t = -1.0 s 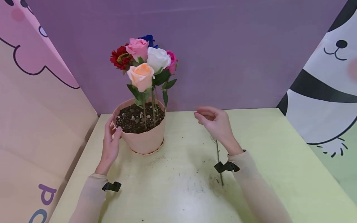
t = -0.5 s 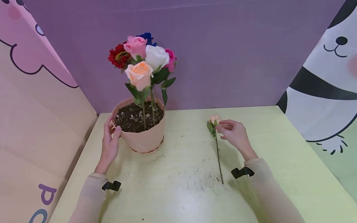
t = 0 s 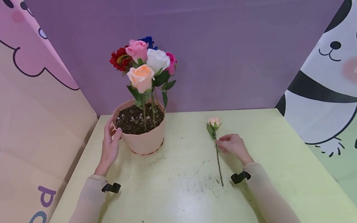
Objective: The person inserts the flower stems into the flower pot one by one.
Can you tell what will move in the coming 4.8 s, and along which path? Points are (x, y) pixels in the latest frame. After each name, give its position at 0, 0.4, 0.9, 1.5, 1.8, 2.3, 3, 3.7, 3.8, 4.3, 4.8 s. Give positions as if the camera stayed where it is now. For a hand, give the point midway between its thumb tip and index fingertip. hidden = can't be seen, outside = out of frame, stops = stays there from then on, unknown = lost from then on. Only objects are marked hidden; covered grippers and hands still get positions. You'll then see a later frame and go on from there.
peach artificial rose: (216, 146) (216, 147) (216, 146) (217, 136) (216, 128) (211, 108) (208, 74) (183, 64) (179, 65) (167, 68) (162, 76)
right hand: (222, 140) (221, 142) (220, 142) (221, 133) (221, 125) (216, 108) (209, 80) (186, 71) (183, 73) (177, 81) (172, 90)

